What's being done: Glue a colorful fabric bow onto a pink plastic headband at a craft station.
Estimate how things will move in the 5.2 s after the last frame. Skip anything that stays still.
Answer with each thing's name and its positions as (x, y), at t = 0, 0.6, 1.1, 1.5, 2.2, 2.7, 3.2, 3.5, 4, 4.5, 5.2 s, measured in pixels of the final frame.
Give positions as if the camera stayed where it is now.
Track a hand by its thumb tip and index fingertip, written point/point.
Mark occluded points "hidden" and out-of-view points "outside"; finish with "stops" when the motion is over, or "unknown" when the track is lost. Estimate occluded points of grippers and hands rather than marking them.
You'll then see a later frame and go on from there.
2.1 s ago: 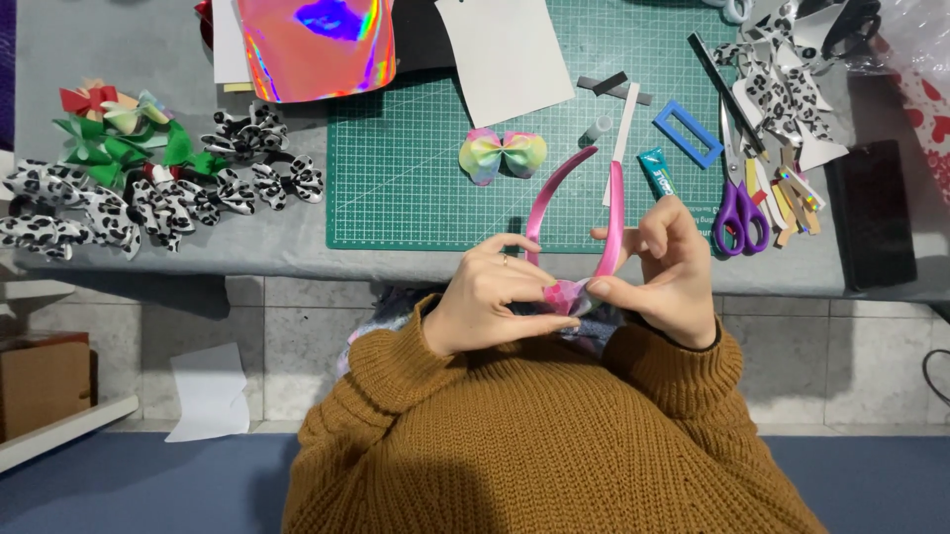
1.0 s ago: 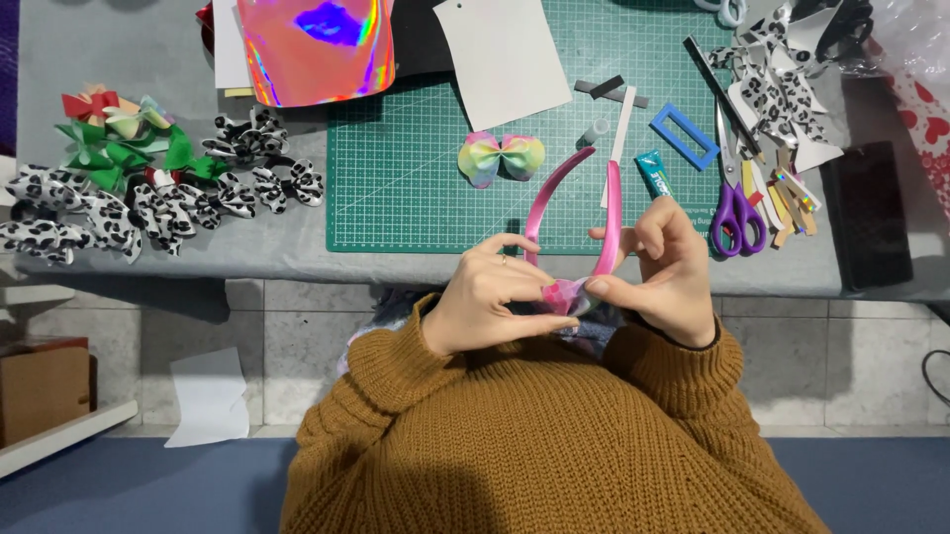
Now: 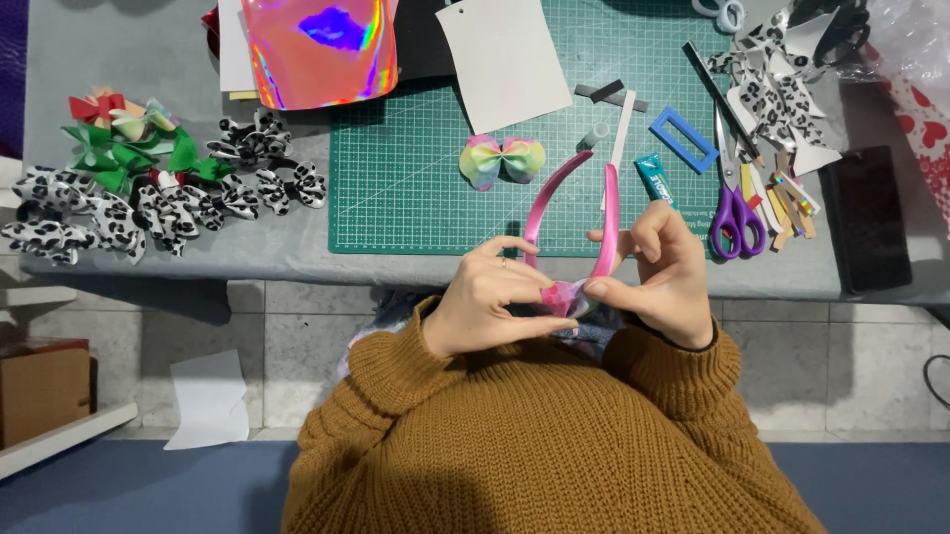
pink plastic headband: (610, 239) (608, 238) (609, 239) (609, 238) (608, 238) (609, 232) (610, 230) (610, 225) (609, 226) (609, 228) (585, 169)
rainbow fabric bow: (564, 298) (564, 296) (565, 298) (565, 297) (563, 295) (565, 291) (572, 286) (572, 282) (564, 286) (563, 288) (572, 227)
left hand: (569, 327)/(554, 308) (567, 326)/(553, 306) (568, 328)/(555, 308) (569, 327)/(554, 307) (569, 326)/(555, 305) (568, 321)/(552, 300) (567, 320)/(554, 299) (566, 314)/(556, 290) (567, 318)/(559, 292) (568, 321)/(555, 300) (566, 258)/(563, 251)
right hand: (589, 282)/(647, 253) (588, 280)/(645, 253) (589, 282)/(647, 257) (588, 281)/(646, 259) (588, 279)/(646, 259) (590, 272)/(645, 251) (686, 209)/(663, 210) (645, 263)/(616, 238) (586, 268)/(596, 269) (585, 271)/(595, 272) (687, 212)/(633, 207)

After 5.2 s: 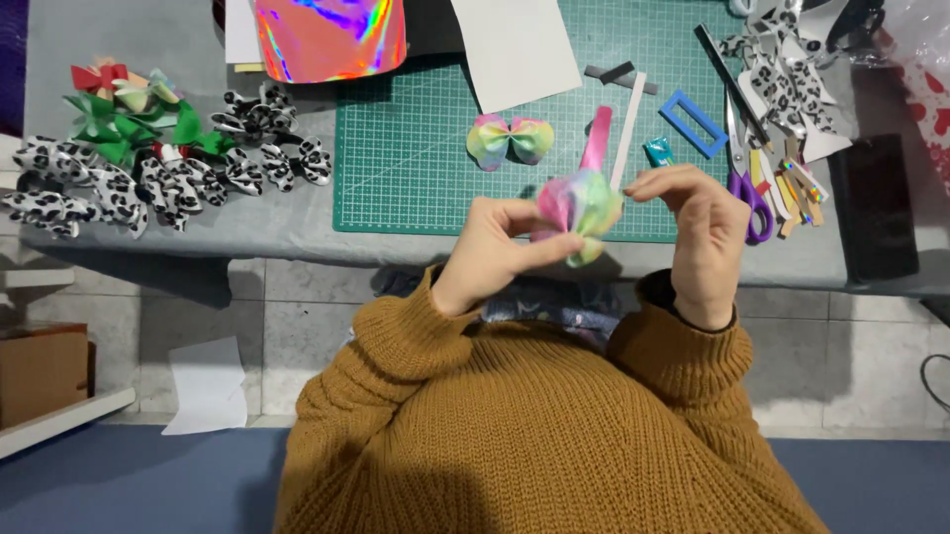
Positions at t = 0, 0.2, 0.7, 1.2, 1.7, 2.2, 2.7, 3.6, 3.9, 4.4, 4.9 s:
pink plastic headband: (594, 153) (573, 127) (541, 113) (547, 114) (531, 120) (544, 131) (539, 140) (556, 150) (558, 147) (546, 134) (556, 135)
rainbow fabric bow: (579, 212) (572, 186) (562, 177) (562, 175) (538, 186) (545, 197) (543, 198) (550, 200) (552, 198) (539, 194) (549, 195)
narrow ribbon strip: (628, 132) (628, 132) (628, 132) (628, 132) (628, 132) (642, 96) (729, 50) (543, 223) (539, 223) (591, 227) (574, 226)
left hand: (572, 244)/(569, 237) (557, 210)/(567, 204) (527, 183)/(562, 191) (552, 211)/(562, 191) (532, 225)/(536, 214) (538, 237)/(542, 227) (545, 246)/(551, 217) (551, 247)/(555, 234) (549, 241)/(547, 238) (526, 219)/(527, 228) (539, 224)/(541, 224)
right hand: (699, 196)/(642, 192) (690, 200)/(645, 195) (624, 226)/(618, 212) (570, 242)/(579, 221) (658, 123)/(677, 108) (653, 85)/(662, 61) (731, 73)/(744, 66) (572, 228)/(580, 220) (571, 232)/(574, 222) (625, 252)/(676, 193) (580, 249)/(601, 201)

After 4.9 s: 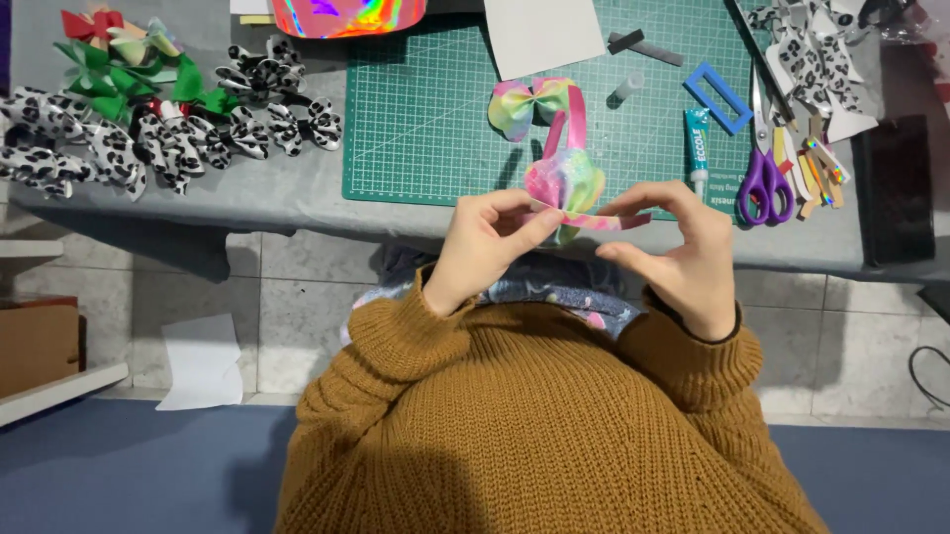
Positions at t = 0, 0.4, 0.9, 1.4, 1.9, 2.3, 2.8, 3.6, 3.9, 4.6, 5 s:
pink plastic headband: (576, 126) (581, 129) (579, 129) (583, 130) (584, 130) (594, 124) (599, 130) (616, 138) (608, 134) stops
rainbow fabric bow: (566, 188) (572, 187) (570, 187) (570, 187) (574, 187) (579, 188) (579, 194) (583, 205) (580, 202) (576, 200) (586, 196)
narrow ribbon strip: (597, 223) (571, 213) (565, 212) (576, 213) (567, 218) (623, 216) (589, 226) (587, 237) (584, 234) (582, 231) (587, 225)
left hand: (554, 219)/(555, 219) (564, 227)/(571, 213) (566, 232)/(570, 215) (566, 237)/(574, 201) (570, 231)/(576, 206) (570, 222)/(576, 206) (568, 227)/(573, 210) (575, 240)/(585, 217) (571, 235)/(581, 211) (568, 232)/(576, 217) (572, 228)/(583, 206)
right hand: (597, 246)/(621, 198) (595, 216)/(601, 203) (595, 217)/(599, 202) (605, 216)/(607, 203) (597, 216)/(602, 208) (603, 214)/(622, 197) (607, 218)/(596, 215) (584, 220)/(578, 196) (586, 223)/(575, 196) (610, 194)/(596, 172) (612, 210)/(612, 200)

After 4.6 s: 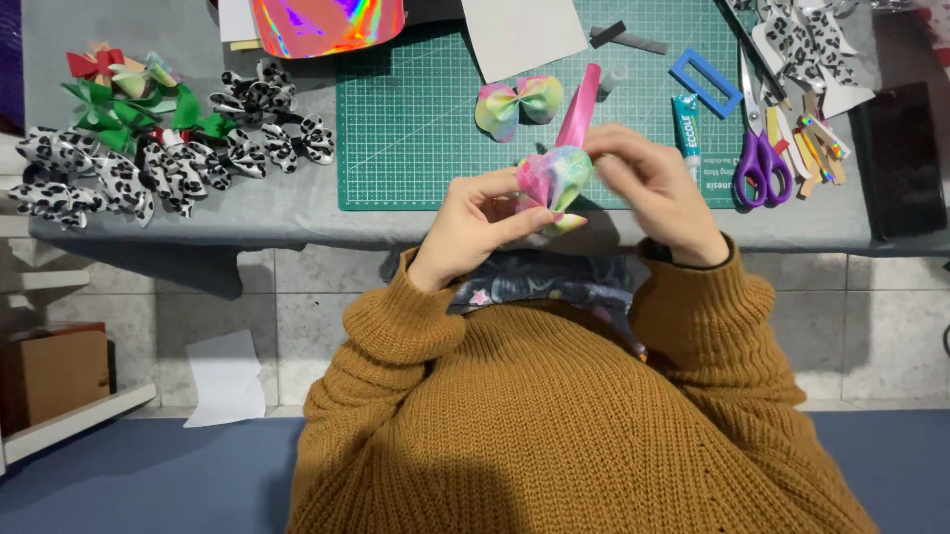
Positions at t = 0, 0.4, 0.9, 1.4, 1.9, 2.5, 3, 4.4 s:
pink plastic headband: (577, 117) (579, 118) (573, 107) (568, 98) (558, 95) (535, 116) (506, 147) (502, 152)
rainbow fabric bow: (554, 187) (564, 183) (564, 173) (560, 169) (566, 161) (555, 181) (550, 200) (557, 204)
narrow ribbon strip: (558, 217) (563, 210) (564, 203) (562, 196) (571, 191) (565, 210) (573, 224) (569, 224)
left hand: (548, 219)/(556, 204) (551, 215)/(561, 192) (550, 205)/(561, 185) (549, 198)/(556, 182) (554, 196)/(563, 180) (536, 211)/(549, 195) (541, 215)/(548, 185) (546, 222)/(549, 198)
right hand: (589, 179)/(575, 158) (591, 195)/(591, 185) (598, 177)/(598, 163) (582, 216)/(588, 208) (579, 194)/(587, 176) (575, 206)/(588, 185) (583, 220)/(585, 202) (607, 214)/(638, 191)

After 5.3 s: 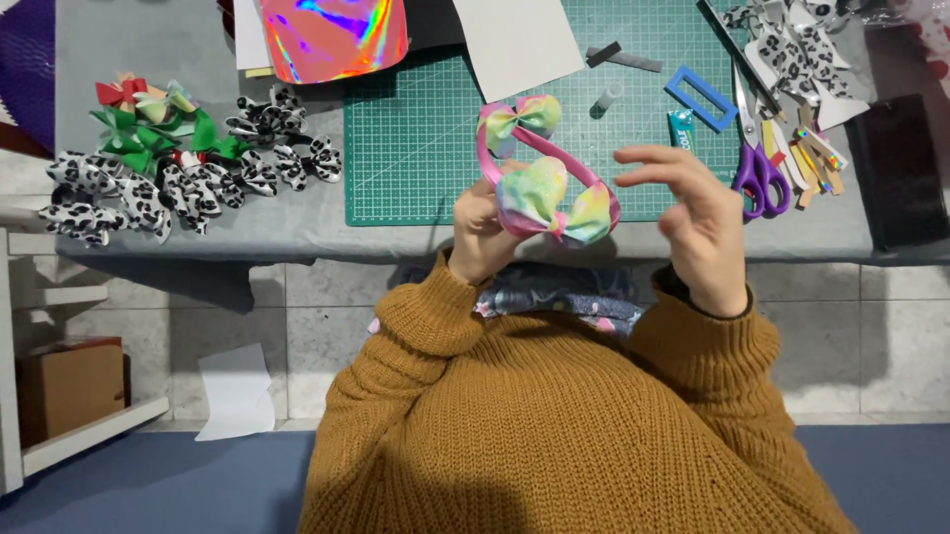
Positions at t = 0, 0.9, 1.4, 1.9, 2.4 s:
pink plastic headband: (537, 145) (482, 179) (476, 191) (482, 166) (469, 224)
rainbow fabric bow: (554, 208) (557, 177) (554, 189) (558, 183) (544, 191)
narrow ribbon strip: (560, 224) (569, 176) (570, 186) stops
left hand: (546, 221)/(545, 204) (554, 196)/(554, 185) (554, 202)/(549, 184) (551, 201)/(550, 182) (556, 196)/(534, 179)
right hand: (633, 214)/(625, 170) (578, 217)/(576, 212) (611, 220)/(597, 239) (564, 247)/(553, 243) (561, 237)/(554, 256)

